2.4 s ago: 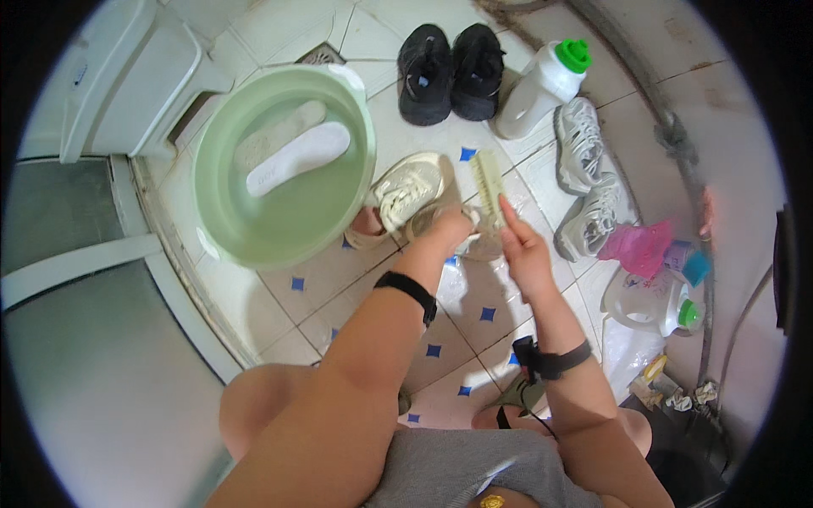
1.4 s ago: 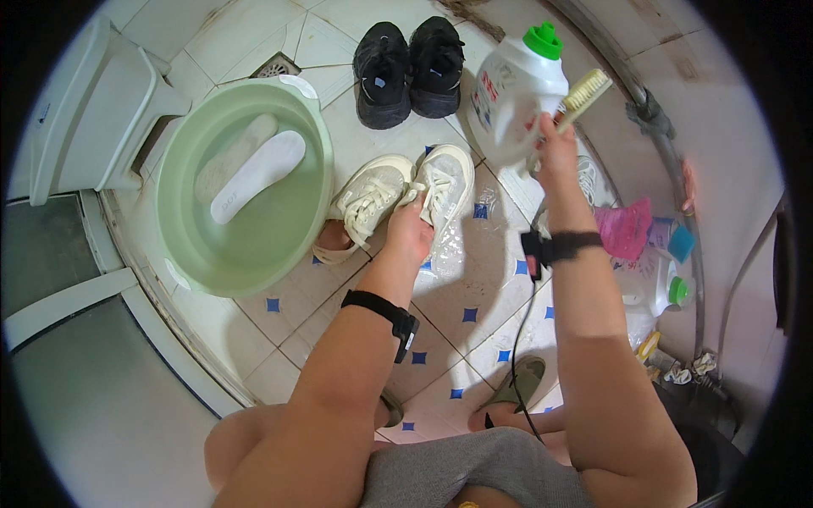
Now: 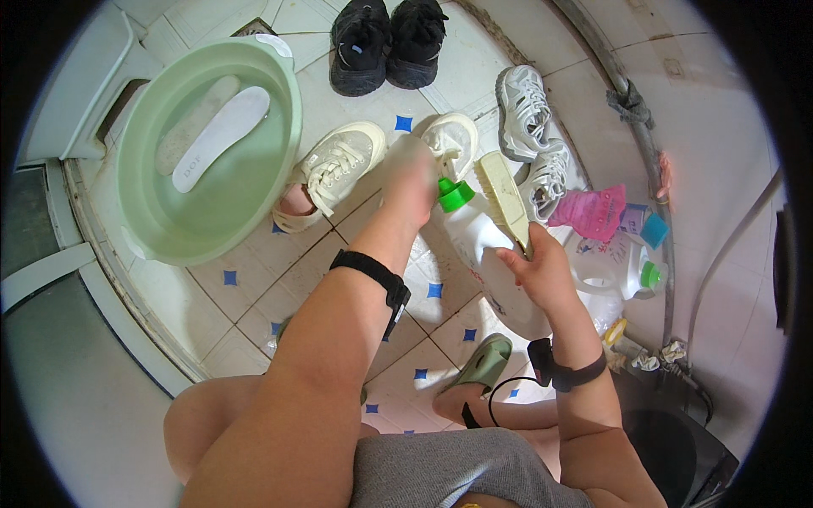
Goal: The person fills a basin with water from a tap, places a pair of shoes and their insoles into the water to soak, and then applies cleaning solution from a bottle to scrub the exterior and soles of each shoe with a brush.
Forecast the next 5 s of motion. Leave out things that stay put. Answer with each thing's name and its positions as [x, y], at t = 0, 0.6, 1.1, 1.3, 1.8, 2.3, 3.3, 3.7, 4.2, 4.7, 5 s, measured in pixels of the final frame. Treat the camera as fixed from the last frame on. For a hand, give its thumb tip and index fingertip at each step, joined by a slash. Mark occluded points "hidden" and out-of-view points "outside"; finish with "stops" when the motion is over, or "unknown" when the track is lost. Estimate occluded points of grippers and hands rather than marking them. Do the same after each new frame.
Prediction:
pale yellow scrub brush: [507, 206] [502, 207] [501, 205] [498, 204] [527, 208] [578, 158] [431, 185] [422, 156] [326, 191] [370, 160] [428, 203]
white detergent jug with green spout: [493, 258] [491, 261] [490, 263] [490, 264] [488, 247] [512, 134] [523, 110] stops
cream lace-up sneaker: [438, 155] [436, 162] [436, 165] [433, 165] [443, 147] [424, 142] [443, 144] [423, 162] stops
left hand: [422, 150]/[426, 153] [421, 161]/[431, 164] [428, 163]/[432, 166] [427, 164]/[433, 166] [432, 153]/[430, 154] [404, 162]/[407, 157] [395, 172]/[407, 169] [380, 198]/[367, 194] [322, 190]/[307, 186] [314, 193]/[304, 182] [385, 177]/[378, 173]
right hand: [500, 254]/[519, 243] [496, 255]/[517, 247] [496, 254]/[519, 248] [494, 253]/[517, 247] [502, 264]/[515, 238] [523, 172]/[542, 155] [438, 218]/[424, 189] [434, 185]/[427, 154] [363, 202]/[342, 177] [372, 203]/[369, 172] [430, 241]/[424, 209]

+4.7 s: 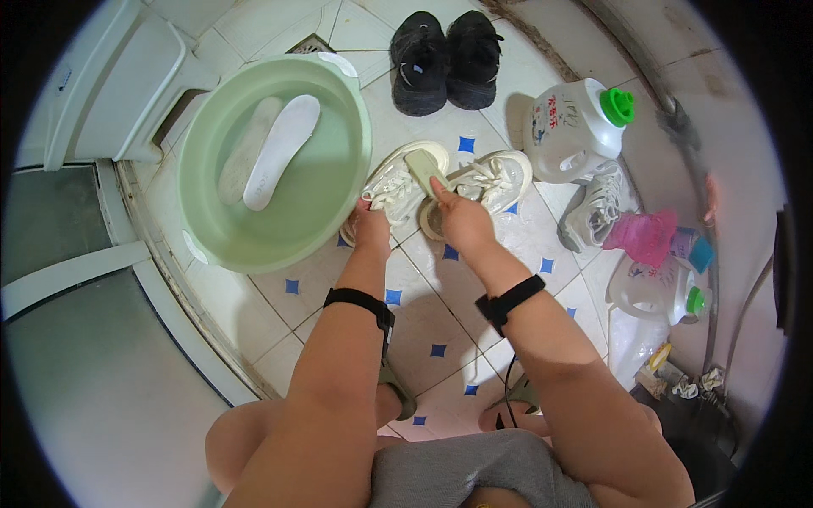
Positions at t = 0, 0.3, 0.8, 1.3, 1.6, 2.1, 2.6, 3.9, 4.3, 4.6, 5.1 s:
pale yellow scrub brush: [432, 182] [487, 225] [487, 189] [476, 231] [507, 187] [520, 192] [485, 246] [483, 281] [484, 250] [520, 207] [445, 233]
cream lace-up sneaker: [483, 190] [483, 190] [507, 183] [496, 180] [517, 188] [522, 197] [517, 192] [507, 197] [498, 192] [499, 212] [477, 234]
left hand: [376, 210]/[366, 199] [446, 198]/[439, 194] [458, 199]/[463, 195] [455, 202]/[459, 200] [462, 198]/[471, 195] [486, 216]/[485, 217] [469, 222]/[478, 221] [469, 228]/[472, 226] [471, 212]/[479, 215] [466, 232]/[462, 231] [459, 245]/[455, 243]
right hand: [434, 224]/[431, 193] [488, 262]/[483, 231] [488, 233]/[484, 202] [483, 247]/[482, 216] [504, 219]/[509, 190] [515, 231]/[520, 205] [490, 263]/[492, 238] [491, 304]/[496, 272] [484, 275]/[488, 245] [530, 240]/[527, 212] [481, 257]/[464, 236]

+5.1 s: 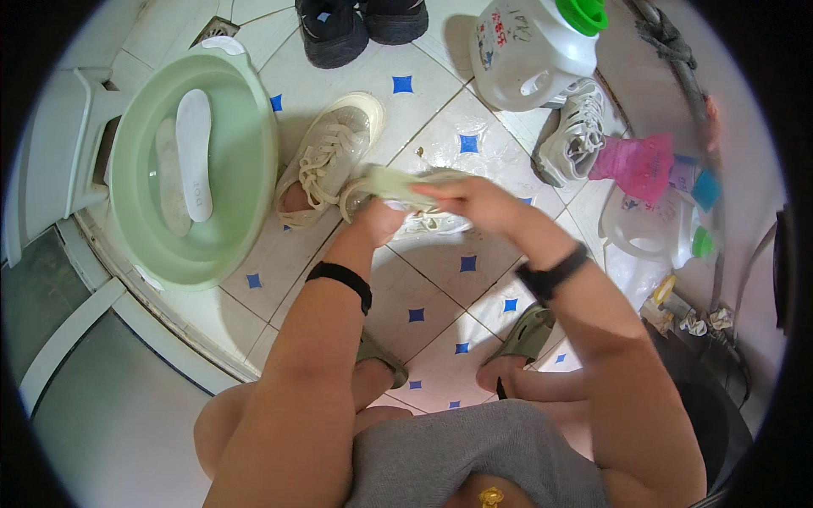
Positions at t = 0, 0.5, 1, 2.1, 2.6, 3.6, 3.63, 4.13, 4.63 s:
pale yellow scrub brush: [406, 189] [490, 198] [486, 200] [398, 235] [530, 191] [505, 207] [500, 202] [537, 201] [538, 209]
cream lace-up sneaker: [417, 210] [436, 221] [439, 231] [433, 215] [438, 207] [403, 214] [404, 214] [423, 206] [445, 203]
left hand: [426, 200]/[424, 196] [431, 235]/[434, 219] [439, 249]/[441, 231] [432, 241]/[429, 225] [426, 212]/[418, 215] [449, 226]/[446, 205] [450, 227]/[446, 205] [445, 211]/[424, 180] [462, 213]/[453, 186]
right hand: [453, 210]/[429, 189] [504, 210]/[475, 197] [509, 217]/[477, 207] [457, 236]/[427, 222] [541, 213]/[529, 191] [510, 222]/[498, 201] [510, 223]/[497, 204] [547, 227]/[541, 202] [552, 240]/[540, 214]

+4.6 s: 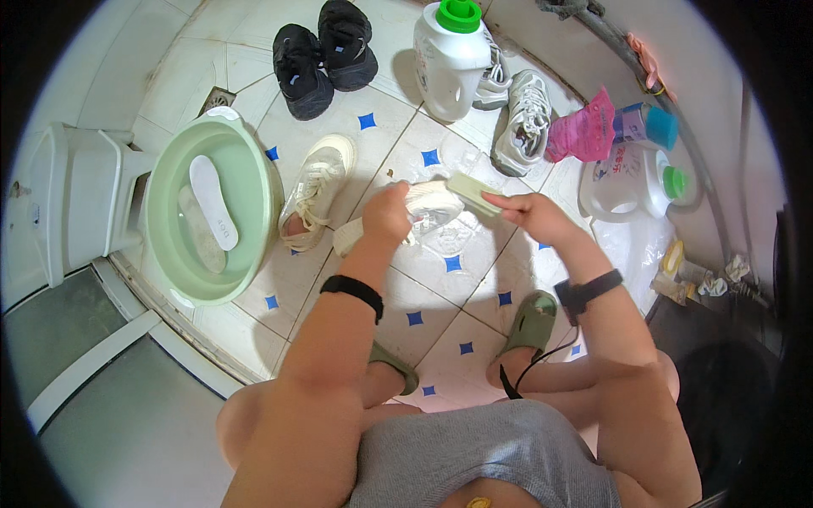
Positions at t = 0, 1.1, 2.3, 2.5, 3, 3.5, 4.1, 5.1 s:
pale yellow scrub brush: [480, 197] [437, 204] [373, 154] [447, 172] [430, 213] [403, 187] [423, 228] [441, 189]
cream lace-up sneaker: [404, 215] [382, 168] [372, 187] [363, 187] [391, 220] [383, 217] [386, 217] [383, 203]
left hand: [419, 219]/[407, 198] [393, 164]/[358, 124] [389, 181]/[377, 144] [355, 170]/[342, 135] [379, 197]/[367, 173] [383, 203]/[355, 174] [389, 205]/[348, 173] [432, 231]/[412, 230]
right hand: [503, 221]/[483, 200] [471, 218]/[449, 205] [421, 182]/[393, 153] [469, 194]/[452, 167] [445, 236]/[435, 216] [410, 212]/[406, 191] [432, 251]/[427, 228] [448, 210]/[444, 188]

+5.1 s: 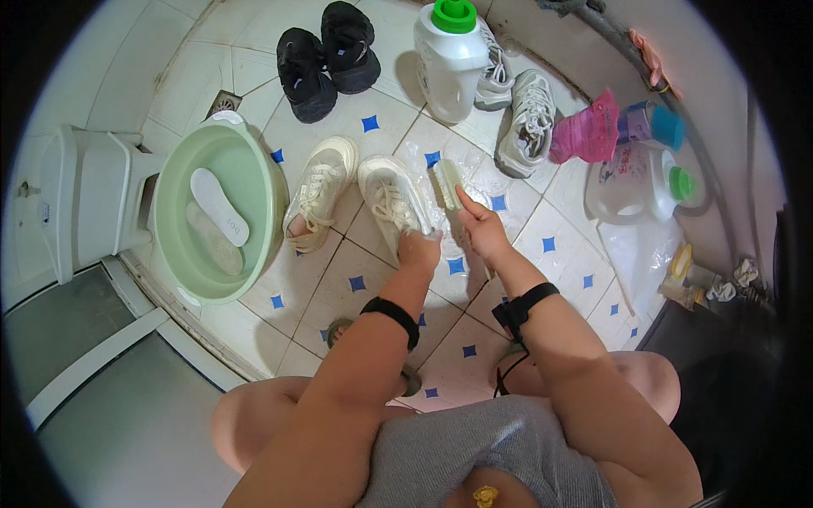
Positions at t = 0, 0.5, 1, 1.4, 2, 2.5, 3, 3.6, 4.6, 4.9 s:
pale yellow scrub brush: [453, 193] [444, 216] [430, 181] [428, 187] [436, 227] [429, 171] [429, 159] [475, 193] [449, 209] [446, 198]
cream lace-up sneaker: [396, 206] [384, 173] [384, 173] [385, 172] [383, 173] [388, 167] [388, 168] [398, 177] [395, 174] [392, 174]
left hand: [444, 235]/[424, 233] [413, 197]/[411, 184] [410, 199]/[403, 183] [412, 198]/[406, 185] [406, 199]/[403, 184] [415, 195]/[411, 181] [413, 187]/[411, 180] [443, 203]/[444, 193] [428, 168]/[432, 162] [428, 167]/[429, 160]
right hand: [460, 214]/[456, 192] [457, 244]/[449, 220] [437, 208]/[435, 186] [436, 218]/[433, 191] [439, 254]/[436, 225] [435, 202]/[433, 177] [435, 180]/[435, 155] [478, 218]/[478, 190] [453, 234]/[453, 205] [447, 224]/[449, 193]

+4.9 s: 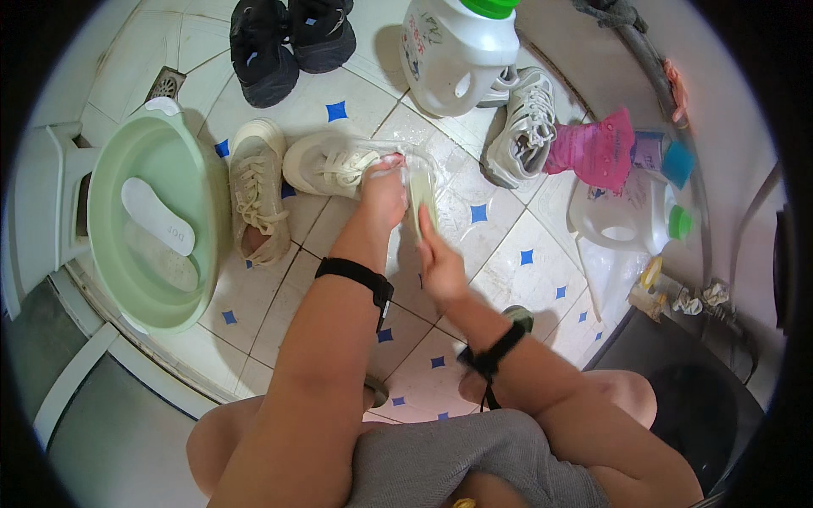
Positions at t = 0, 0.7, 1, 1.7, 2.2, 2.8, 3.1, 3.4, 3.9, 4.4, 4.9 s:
pale yellow scrub brush: [422, 206] [414, 189] [416, 163] [414, 144] [413, 162] [432, 157] [442, 161] [439, 183] [441, 167] [436, 224] [388, 194]
cream lace-up sneaker: [356, 169] [353, 169] [347, 170] [350, 167] [344, 168] [346, 177] [356, 187] [359, 187] [366, 175] [359, 188] [365, 186]
left hand: [400, 164]/[402, 156] [376, 154]/[400, 155] [372, 153]/[400, 149] [388, 152]/[401, 148] [387, 150]/[398, 144] [406, 176]/[401, 171] [408, 163]/[400, 159] [402, 158]/[389, 154] [408, 163]/[398, 157] [402, 170]/[402, 161] [357, 142]/[367, 134]
right hand: [421, 235]/[426, 200] [415, 222]/[417, 189] [419, 194]/[419, 161] [414, 173]/[414, 142] [416, 189]/[417, 155] [427, 188]/[434, 154] [434, 185]/[442, 155] [429, 203]/[442, 175] [431, 185]/[441, 158] [429, 250]/[439, 215] [392, 208]/[387, 176]

